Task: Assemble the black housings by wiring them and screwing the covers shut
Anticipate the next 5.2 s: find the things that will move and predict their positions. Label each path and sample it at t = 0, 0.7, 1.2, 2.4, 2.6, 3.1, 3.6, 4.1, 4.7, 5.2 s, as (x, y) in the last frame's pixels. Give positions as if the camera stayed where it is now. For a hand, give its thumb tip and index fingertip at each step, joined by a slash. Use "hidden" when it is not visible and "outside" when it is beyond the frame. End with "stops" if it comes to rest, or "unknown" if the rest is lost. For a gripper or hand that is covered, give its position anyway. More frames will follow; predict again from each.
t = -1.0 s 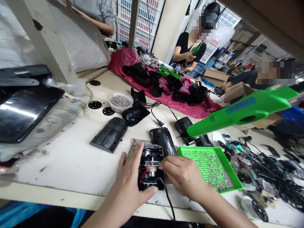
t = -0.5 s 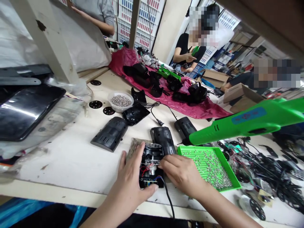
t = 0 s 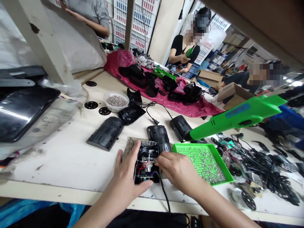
left hand: (144, 175)/(141, 143) (145, 172)/(141, 142) (149, 175)/(137, 144) (144, 182)/(151, 178) (148, 182)/(152, 181) (149, 184)/(152, 175) (148, 184)/(152, 177) (148, 188)/(152, 181) (144, 185)/(149, 178) (143, 182)/(150, 178)
right hand: (157, 162)/(160, 168) (156, 161)/(158, 163) (167, 196)/(165, 181) (167, 173)/(162, 172) (166, 166)/(162, 166) (173, 192)/(167, 178) (165, 177)/(159, 176) (161, 177)/(156, 179) (163, 181)/(156, 177) (166, 192)/(158, 179)

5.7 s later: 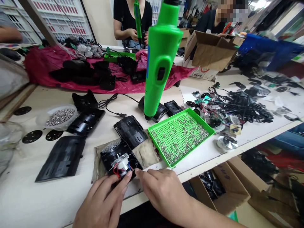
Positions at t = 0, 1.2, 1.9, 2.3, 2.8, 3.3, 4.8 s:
left hand: (121, 190)/(130, 173) (124, 186)/(130, 172) (105, 186)/(106, 182) (116, 172)/(117, 173) (113, 171)/(100, 156) (113, 170)/(102, 153) (112, 172)/(104, 166)
right hand: (143, 180)/(134, 170) (142, 184)/(135, 172) (148, 184)/(139, 171) (145, 184)/(137, 173) (125, 171)/(122, 172) (122, 171)/(119, 173) (122, 170)/(120, 172)

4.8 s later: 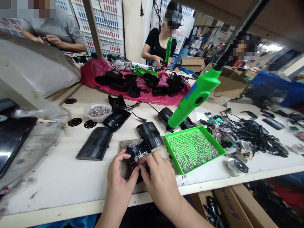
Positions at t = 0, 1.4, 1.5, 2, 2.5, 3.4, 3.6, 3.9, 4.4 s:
black housing with motor and wires: (140, 158) (142, 158) (141, 158) (141, 160) (142, 163) (133, 165) (133, 165) (132, 163) (126, 171)
curved black housing cover: (150, 135) (150, 135) (150, 135) (150, 135) (150, 135) (149, 134) (148, 134) (148, 135) (137, 167)
left hand: (134, 164)/(129, 157) (137, 167)/(140, 160) (137, 166)/(138, 163) (135, 165)/(127, 151) (125, 165)/(122, 147) (116, 160)/(122, 151) (115, 159)/(124, 149) (115, 157)/(124, 148) (117, 158)/(130, 149)
right hand: (143, 164)/(142, 165) (147, 162)/(146, 163) (149, 162)/(148, 165) (156, 161)/(156, 152) (158, 161)/(151, 157) (146, 148)/(155, 129) (146, 148)/(155, 129) (149, 145)/(156, 129) (141, 190)/(151, 157)

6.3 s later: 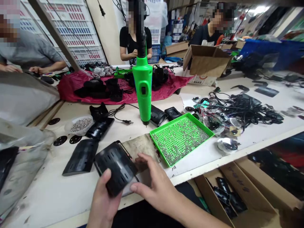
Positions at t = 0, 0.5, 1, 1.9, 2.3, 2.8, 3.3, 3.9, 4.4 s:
black housing with motor and wires: (113, 171) (127, 176) (120, 172) (126, 174) (127, 175) (127, 176) (128, 177) (126, 175) (124, 171)
curved black housing cover: (116, 168) (131, 177) (122, 173) (129, 174) (129, 175) (129, 177) (130, 177) (128, 175) (126, 170)
green electric screwdriver: (143, 89) (143, 89) (147, 95) (214, 123) (176, 128) (165, 135) (178, 139) (132, 136) hidden
right hand: (130, 188)/(138, 155) (137, 192)/(136, 159) (149, 88)/(140, 94) (162, 144)/(153, 119) (142, 145)/(141, 131) (118, 168)/(124, 129) (146, 153)/(144, 131) (91, 162)/(101, 143) unknown

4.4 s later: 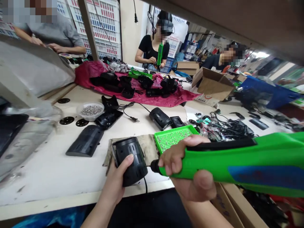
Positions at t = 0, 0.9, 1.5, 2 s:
black housing with motor and wires: (128, 162) (129, 165) (129, 167) (109, 173)
curved black housing cover: (131, 161) (132, 164) (131, 166) (97, 176)
green electric screwdriver: (235, 163) (230, 211) (221, 182) (207, 137)
left hand: (133, 152)/(128, 146) (136, 155)/(130, 149) (132, 159)/(130, 151) (90, 165)/(124, 148)

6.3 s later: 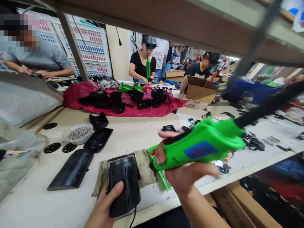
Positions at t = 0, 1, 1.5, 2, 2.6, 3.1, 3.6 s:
green electric screwdriver: (197, 144) (185, 165) (168, 170) (169, 168) (183, 172) hidden (208, 190)
closed black housing with power cord: (124, 185) (131, 187) (130, 185) (134, 186) (132, 186) (130, 188) (121, 182)
left hand: (123, 177)/(121, 170) (138, 180)/(130, 166) (134, 177)/(134, 169) (138, 178)/(134, 168) (138, 177)/(132, 168) (134, 180)/(127, 166) (121, 179)/(119, 167)

